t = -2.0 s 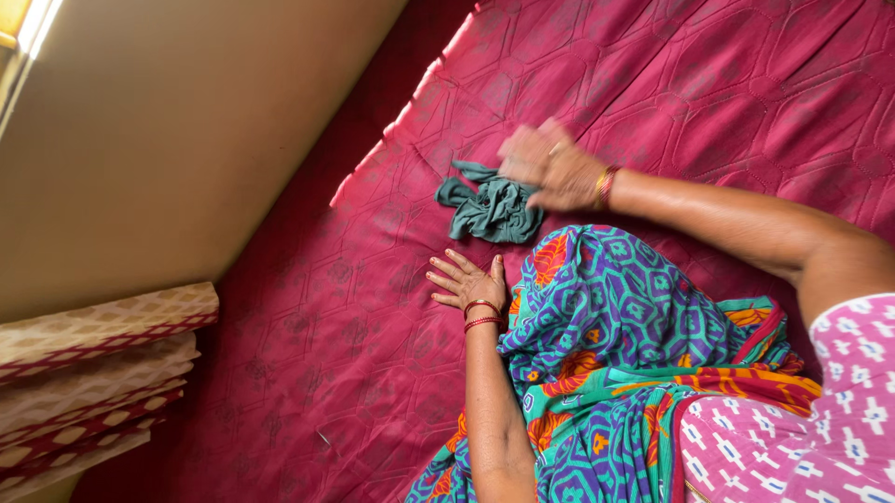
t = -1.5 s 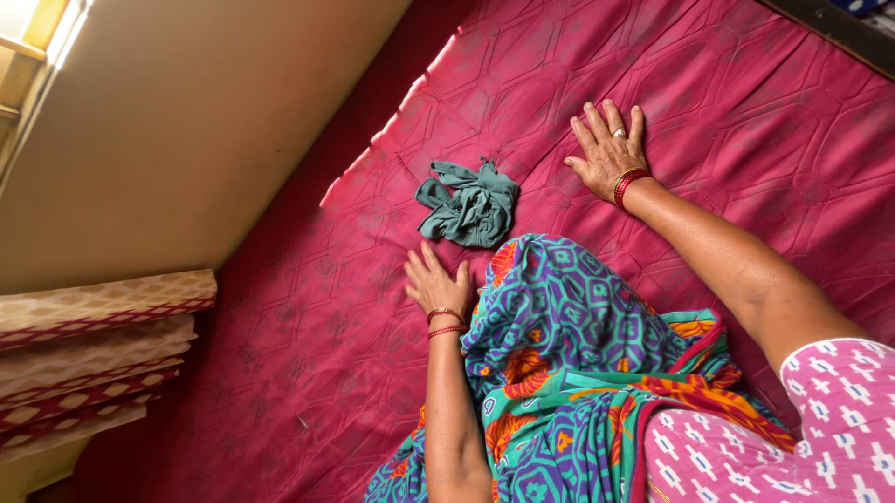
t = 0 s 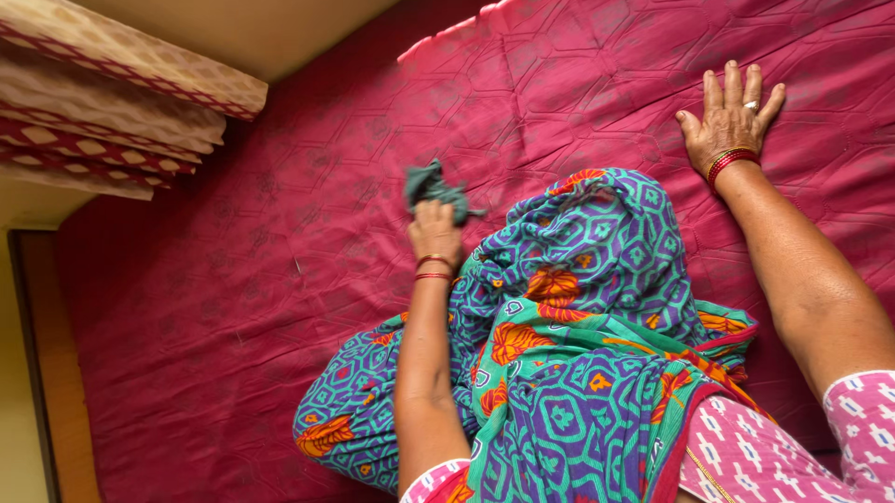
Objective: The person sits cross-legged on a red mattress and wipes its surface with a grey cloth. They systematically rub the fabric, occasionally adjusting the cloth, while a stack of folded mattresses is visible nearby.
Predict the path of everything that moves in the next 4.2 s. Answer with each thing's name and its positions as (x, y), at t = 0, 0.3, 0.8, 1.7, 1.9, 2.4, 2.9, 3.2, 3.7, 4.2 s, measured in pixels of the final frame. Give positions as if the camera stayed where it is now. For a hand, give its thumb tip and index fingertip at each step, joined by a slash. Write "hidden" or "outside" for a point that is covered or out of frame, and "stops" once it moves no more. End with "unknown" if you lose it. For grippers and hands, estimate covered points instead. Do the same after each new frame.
grey-green cloth: (436, 193) (354, 253) (456, 185) (490, 144) (490, 144) (501, 144) (640, 22) (431, 108) outside (579, 139)
left hand: (451, 229)/(447, 212) (391, 258)/(378, 249) (465, 224)/(465, 212) (482, 177)/(450, 149) (471, 219)/(437, 195) (472, 225)/(437, 202) (468, 226)/(430, 204) (467, 229)/(430, 207) (469, 229)/(432, 207) (454, 233)/(421, 209)
right hand: (679, 115)/(712, 74) (682, 117)/(716, 76) (683, 120)/(719, 82) (651, 97)/(682, 51) (593, 112)/(616, 65) (539, 160)/(523, 140) (614, 85)/(627, 46) (458, 131)/(445, 127) outside (605, 165)/(587, 143)

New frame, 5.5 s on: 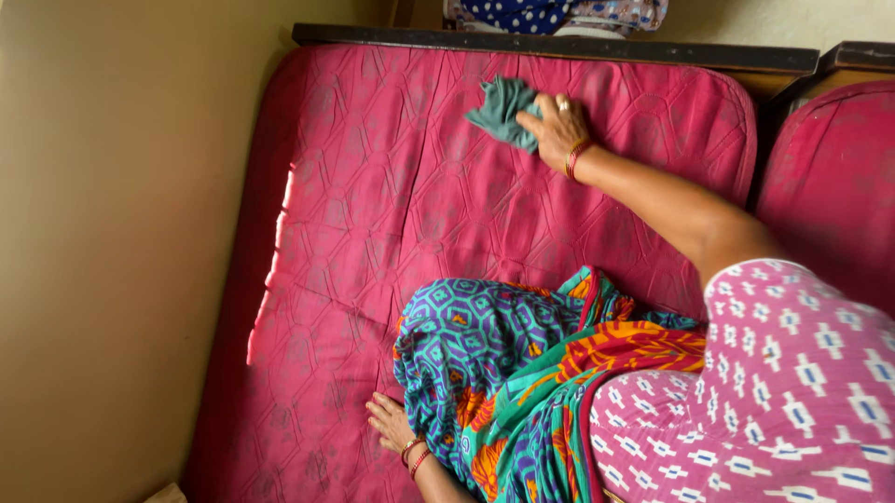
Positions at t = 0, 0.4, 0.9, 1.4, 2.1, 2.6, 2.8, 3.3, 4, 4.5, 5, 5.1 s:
grey-green cloth: (506, 113) (416, 261) (478, 243) (311, 302) (323, 435) (312, 488) (334, 437) (281, 436) (308, 454) (250, 492) (178, 488) (151, 496)
right hand: (533, 132)/(516, 124) (443, 272)/(433, 258) (498, 254)/(480, 250) (346, 284)/(332, 280) (333, 348)/(297, 339) (350, 400)/(350, 392) (304, 398)/(316, 396) (269, 320)/(262, 313) (339, 388)/(336, 387) (273, 431)/(249, 429) (149, 394)/(115, 399) (123, 374)/(107, 374)

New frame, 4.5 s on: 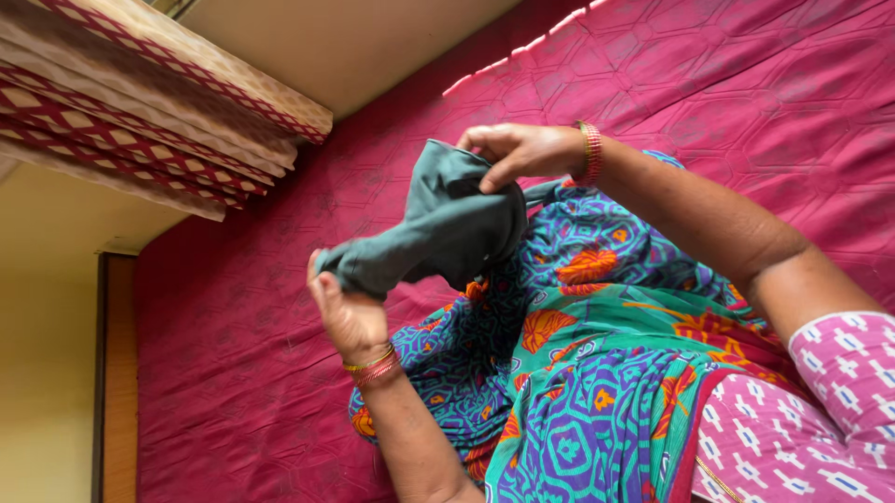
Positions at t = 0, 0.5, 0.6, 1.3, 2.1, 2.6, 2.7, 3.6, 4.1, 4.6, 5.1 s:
grey-green cloth: (441, 224) (429, 166) (406, 154) (346, 133) (492, 241) (472, 225) (478, 222) (490, 217) (481, 226) (486, 213) (488, 231)
left hand: (353, 273)/(332, 248) (336, 225)/(275, 189) (277, 211)/(221, 181) (154, 161)/(150, 131) (432, 349)/(432, 338) (400, 224)/(380, 217) (442, 231)/(413, 219) (513, 206)/(469, 186) (511, 232)/(475, 208) (491, 217)/(461, 196) (513, 233)/(491, 206)
right hand: (484, 193)/(459, 177) (450, 70)/(427, 48) (443, 32)/(429, 21) (429, 74)/(424, 68) (572, 249)/(565, 246) (510, 149)/(505, 141) (524, 165)/(516, 148) (529, 209)/(515, 193) (527, 227)/(515, 216) (529, 205)/(514, 191) (528, 216)/(510, 188)

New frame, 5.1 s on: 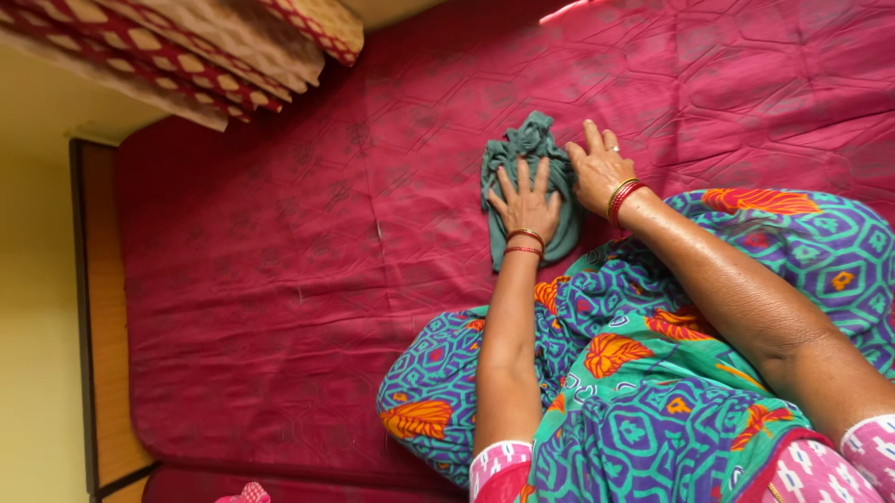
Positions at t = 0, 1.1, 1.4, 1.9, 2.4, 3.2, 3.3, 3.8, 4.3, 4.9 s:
grey-green cloth: (529, 189) (534, 188) (538, 184) (570, 184) (516, 192) (477, 144) (508, 119) (551, 172) (551, 178) (616, 143)
left hand: (555, 197)/(540, 160) (525, 216)/(505, 203) (507, 216)/(472, 190) (526, 251)/(510, 215) (489, 249)/(461, 219) (477, 255)/(443, 226) (481, 261)/(447, 230) (472, 254)/(443, 222) (440, 257)/(404, 222) (373, 328)/(328, 294)
right hand: (583, 183)/(571, 145) (569, 169)/(563, 163) (610, 139)/(611, 129) (528, 241)/(517, 188) (478, 253)/(465, 227) (459, 182)/(451, 154) (483, 155)/(480, 123) (517, 234)/(513, 200) (535, 186)/(521, 171) (598, 148)/(598, 108)

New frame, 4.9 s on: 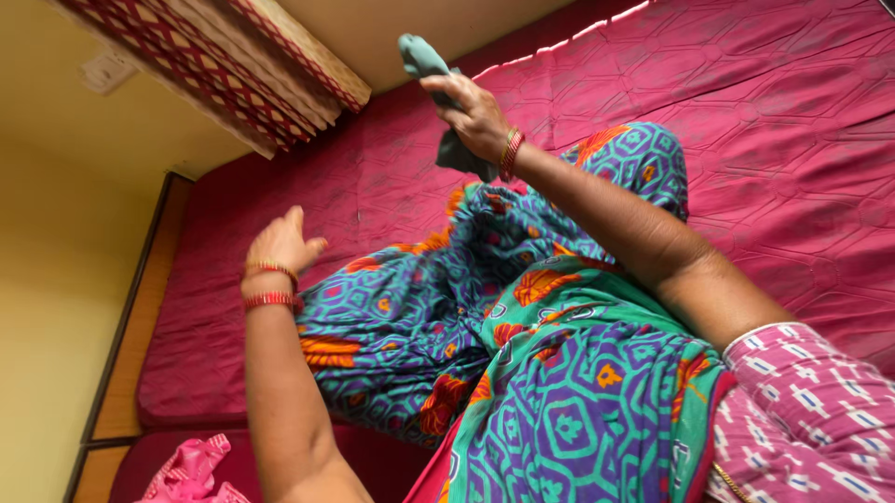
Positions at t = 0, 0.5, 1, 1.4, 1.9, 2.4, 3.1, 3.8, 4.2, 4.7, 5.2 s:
grey-green cloth: (445, 105) (350, 77) (325, 90) (335, 131) (426, 248) (405, 284) (379, 280) (397, 287) (381, 295) (370, 317) (364, 390)
left hand: (325, 243)/(299, 219) (466, 270)/(455, 240) (509, 299)/(508, 288) (521, 262)/(514, 229) (463, 267)/(447, 249) (434, 287)/(414, 274) (404, 290)/(378, 276) (397, 315)/(384, 304) (375, 305)/(358, 296) (376, 297)/(353, 297) (374, 292)/(354, 294)
right hand: (439, 110)/(426, 82) (329, 67)/(310, 39) (323, 106)/(300, 83) (345, 153)/(325, 141) (461, 242)/(448, 218) (513, 222)/(508, 206) (443, 273)/(428, 254) (399, 327)/(384, 302) (385, 327)/(371, 311) (393, 304)/(375, 311) (376, 406)/(358, 410)

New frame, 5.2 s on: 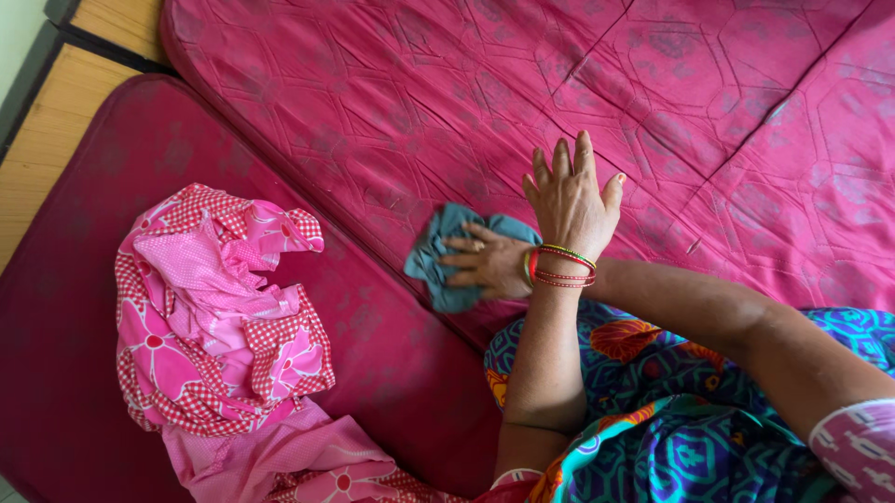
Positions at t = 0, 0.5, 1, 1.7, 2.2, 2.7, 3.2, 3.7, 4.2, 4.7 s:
grey-green cloth: (461, 256) (552, 92) (658, 133) (628, 58) (508, 153) (549, 121) (538, 106) (513, 111) (602, 85) (679, 99)
left hand: (621, 177)/(578, 129) (587, 169)/(541, 133) (592, 188)/(557, 149) (600, 194)/(574, 144) (580, 138)/(542, 104) (571, 157)/(527, 120) (578, 179)/(555, 133) (531, 131)/(471, 106) (562, 145)/(524, 117) (559, 152)/(521, 127)
right hand: (474, 301)/(442, 278) (541, 134)/(547, 88) (676, 125)/(684, 96) (580, 102)/(607, 39) (506, 178)/(500, 134) (624, 158)/(650, 102) (631, 148)/(649, 101) (492, 181)/(477, 140) (597, 161)/(604, 129) (685, 158)/(701, 130)

